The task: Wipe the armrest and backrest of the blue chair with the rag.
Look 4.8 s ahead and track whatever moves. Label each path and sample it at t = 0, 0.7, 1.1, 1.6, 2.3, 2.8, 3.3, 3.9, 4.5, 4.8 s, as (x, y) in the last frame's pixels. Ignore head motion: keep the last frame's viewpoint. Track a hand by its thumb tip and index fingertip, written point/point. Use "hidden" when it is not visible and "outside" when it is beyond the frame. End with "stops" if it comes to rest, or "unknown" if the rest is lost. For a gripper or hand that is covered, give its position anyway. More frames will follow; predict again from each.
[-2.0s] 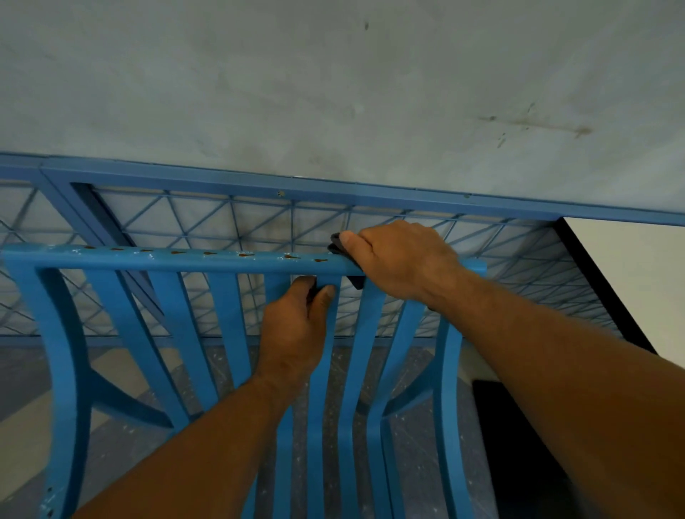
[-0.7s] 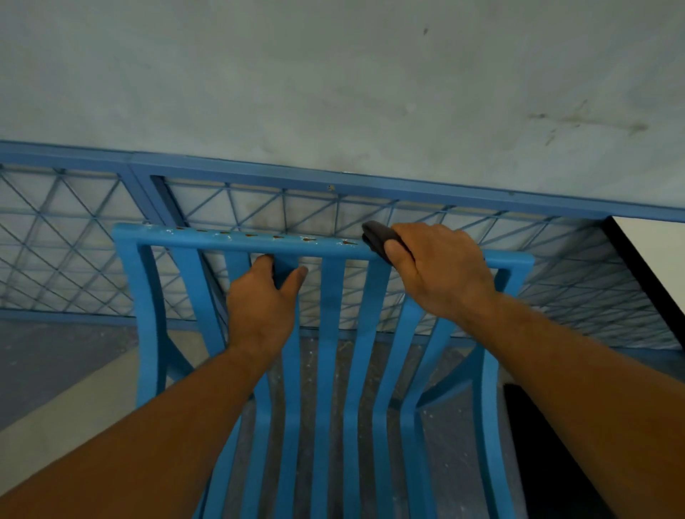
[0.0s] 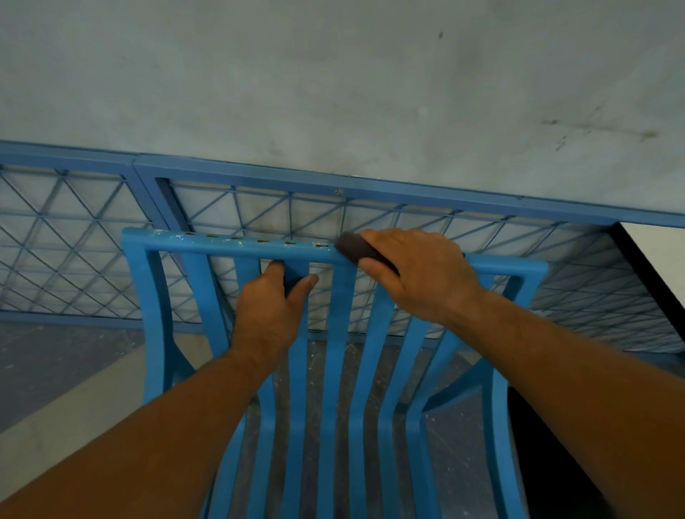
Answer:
dark grey rag: (359, 249) (346, 252) (335, 232) (325, 249) (314, 252) (300, 229) (296, 226) (277, 247) (253, 246) (224, 220)
left hand: (313, 272)/(294, 274) (313, 272)/(293, 272) (314, 272)/(294, 274) (313, 273)/(296, 272) (312, 271)/(294, 275) (312, 273)/(296, 274) (236, 285)/(225, 293) (213, 266)/(200, 271) stops
right hand: (361, 254)/(361, 236) (360, 266)/(356, 233) (344, 223)/(361, 243) (325, 258)/(317, 226) (326, 261)/(313, 221) (301, 238)/(314, 236) (290, 227)/(314, 246) (281, 257)/(273, 226) (261, 259)/(261, 224) (216, 224)/(249, 232)

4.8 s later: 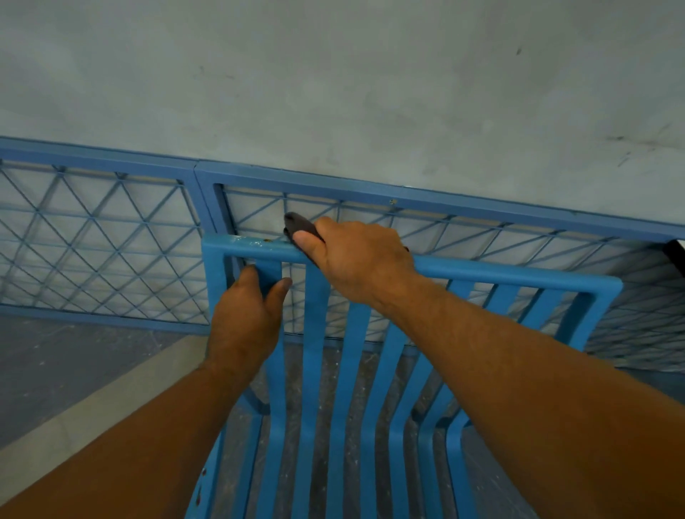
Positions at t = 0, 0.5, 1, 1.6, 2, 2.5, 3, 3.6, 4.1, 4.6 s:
dark grey rag: (301, 228) (291, 245) (290, 249) (263, 243) (227, 229) (264, 249) (214, 240) (203, 231) (232, 233) (237, 240)
left hand: (287, 275)/(270, 283) (286, 275)/(268, 284) (283, 276)/(269, 277) (236, 287)/(217, 281) stops
right hand: (298, 231)/(321, 240) (296, 256)/(295, 225) (304, 269)/(306, 236) (271, 256)/(276, 235) (224, 227)/(252, 242) (274, 265)/(267, 228) (227, 252)/(223, 223) (204, 236)/(219, 217) (217, 217)/(254, 233) (223, 254)/(245, 228)

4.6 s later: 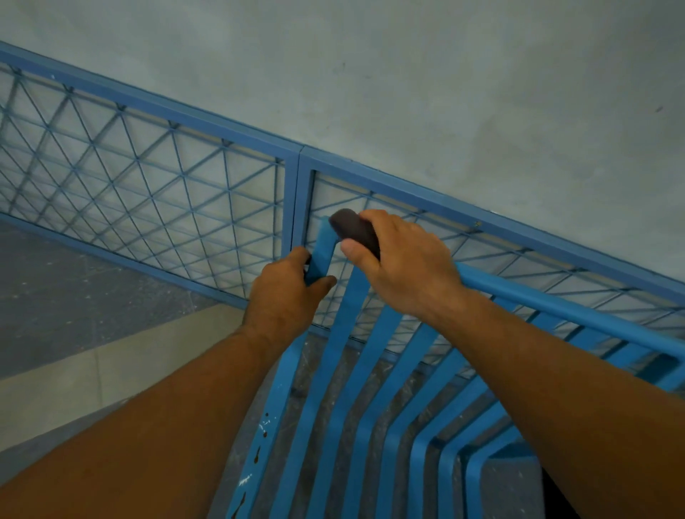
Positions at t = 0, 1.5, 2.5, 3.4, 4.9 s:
dark grey rag: (355, 229) (303, 272) (281, 377) (244, 476) (240, 475)
left hand: (335, 271)/(315, 264) (242, 317)/(245, 315) (229, 384)/(235, 371) (225, 395)/(230, 381) (221, 430)/(229, 428)
right hand: (346, 239)/(359, 218) (322, 284)/(299, 260) (306, 403)/(273, 371) (271, 497)/(227, 463) (269, 514)/(234, 458)

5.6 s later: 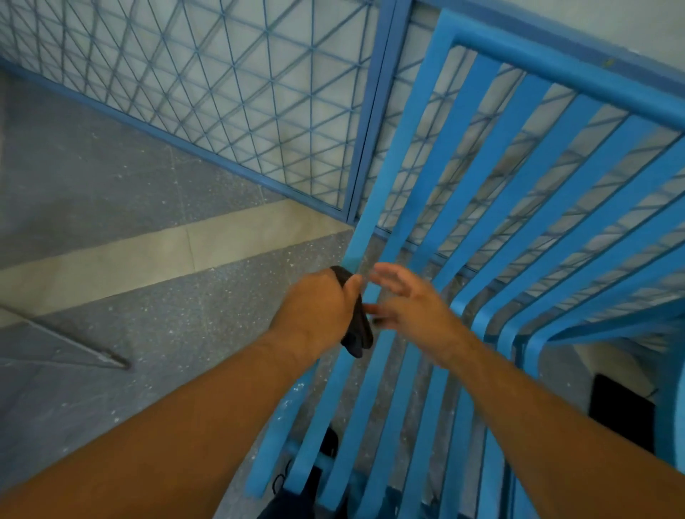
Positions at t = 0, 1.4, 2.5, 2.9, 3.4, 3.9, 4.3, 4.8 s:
dark grey rag: (354, 316) (351, 295) (344, 298) (344, 297) (344, 299) (309, 380) (294, 400) (275, 435)
left hand: (359, 272)/(344, 289) (358, 295)/(351, 299) (356, 303)/(348, 311) (354, 277)/(342, 318) (351, 289)/(339, 310) (319, 381)/(308, 364) (288, 395)/(294, 384) (271, 431)/(278, 414)
right hand: (378, 308)/(372, 264) (340, 243)/(361, 236) (344, 241)/(360, 235) (344, 241)/(357, 236) (344, 242)/(358, 236) (347, 245)/(358, 239) (348, 261)/(353, 271) (313, 334)/(330, 329)

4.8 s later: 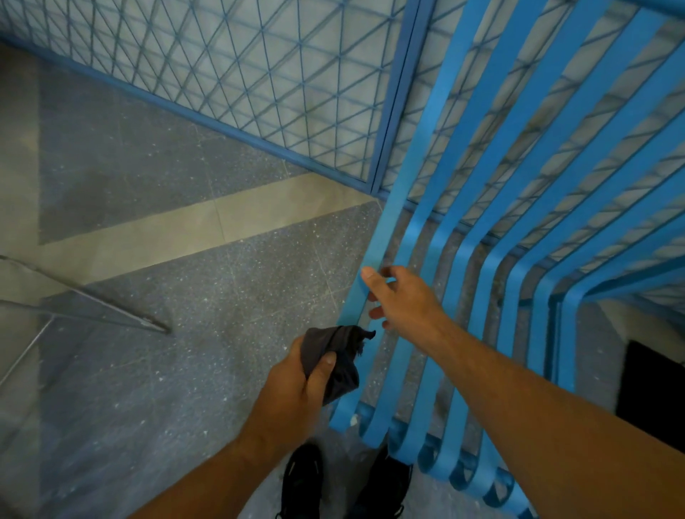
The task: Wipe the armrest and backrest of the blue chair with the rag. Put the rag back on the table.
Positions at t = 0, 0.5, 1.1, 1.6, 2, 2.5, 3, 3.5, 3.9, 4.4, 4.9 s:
dark grey rag: (334, 356) (322, 379) (315, 301) (427, 286) hidden hidden hidden hidden hidden outside hidden
left hand: (330, 352)/(334, 339) (329, 374)/(340, 362) (314, 295)/(314, 274) (473, 309)/(453, 108) unknown
right hand: (365, 266)/(375, 269) (361, 279)/(373, 317) (340, 251)/(346, 274) (538, 219)/(501, 104) unknown

